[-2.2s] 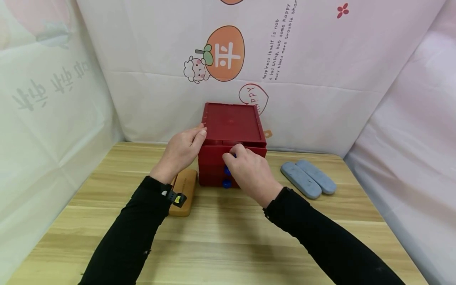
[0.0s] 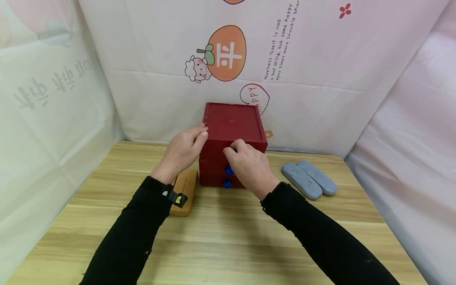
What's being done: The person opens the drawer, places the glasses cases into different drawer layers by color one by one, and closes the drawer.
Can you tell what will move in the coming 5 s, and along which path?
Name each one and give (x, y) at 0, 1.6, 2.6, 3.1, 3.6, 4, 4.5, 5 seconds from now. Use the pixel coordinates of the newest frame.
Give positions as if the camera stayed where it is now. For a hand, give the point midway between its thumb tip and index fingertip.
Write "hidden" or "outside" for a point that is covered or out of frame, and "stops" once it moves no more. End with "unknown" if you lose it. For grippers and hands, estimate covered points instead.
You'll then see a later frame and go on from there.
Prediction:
right hand: (234, 156) (231, 177) (233, 175) (233, 176) (234, 179) (235, 181) (234, 184) (234, 186)

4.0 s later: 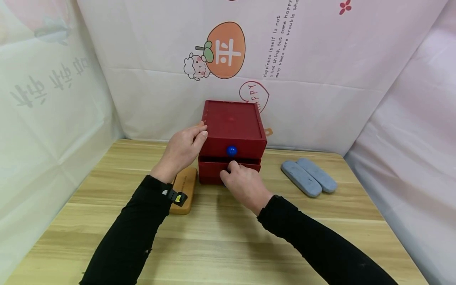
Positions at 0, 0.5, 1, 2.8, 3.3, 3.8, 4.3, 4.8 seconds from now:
red drawer with blue knob: (229, 170) (230, 172) (229, 173) (229, 178) (229, 180) (230, 183) (230, 186) (230, 189)
right hand: (234, 179) (234, 182) (234, 184) (233, 192) (234, 195) (233, 200) (233, 204) (234, 208)

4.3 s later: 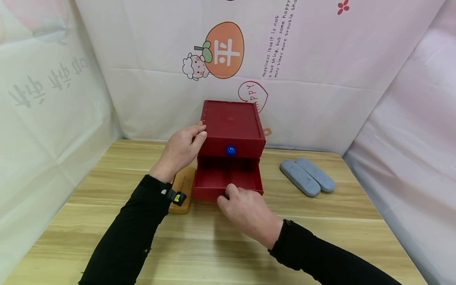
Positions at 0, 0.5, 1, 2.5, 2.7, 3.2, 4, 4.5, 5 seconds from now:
right hand: (232, 204) (233, 208) (233, 212) (232, 215) (232, 216) (231, 216) (240, 162) (255, 136) (254, 129)

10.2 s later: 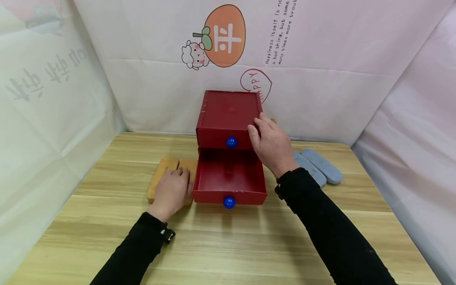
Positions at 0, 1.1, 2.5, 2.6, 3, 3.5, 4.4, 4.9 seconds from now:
mustard yellow glasses case: (184, 182) (184, 183) (184, 188) (184, 188) (183, 190) (180, 193) (181, 175) (210, 175)
left hand: (194, 177) (194, 181) (199, 185) (199, 185) (198, 188) (191, 192) (187, 171) (216, 173)

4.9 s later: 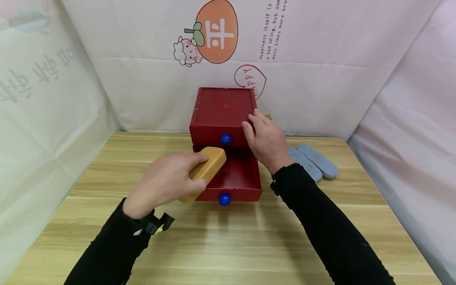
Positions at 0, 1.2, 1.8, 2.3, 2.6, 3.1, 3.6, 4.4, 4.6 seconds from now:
mustard yellow glasses case: (202, 173) (229, 169) (238, 168) (241, 168) (241, 168) (244, 169) stops
left hand: (210, 171) (237, 170) (247, 171) stops

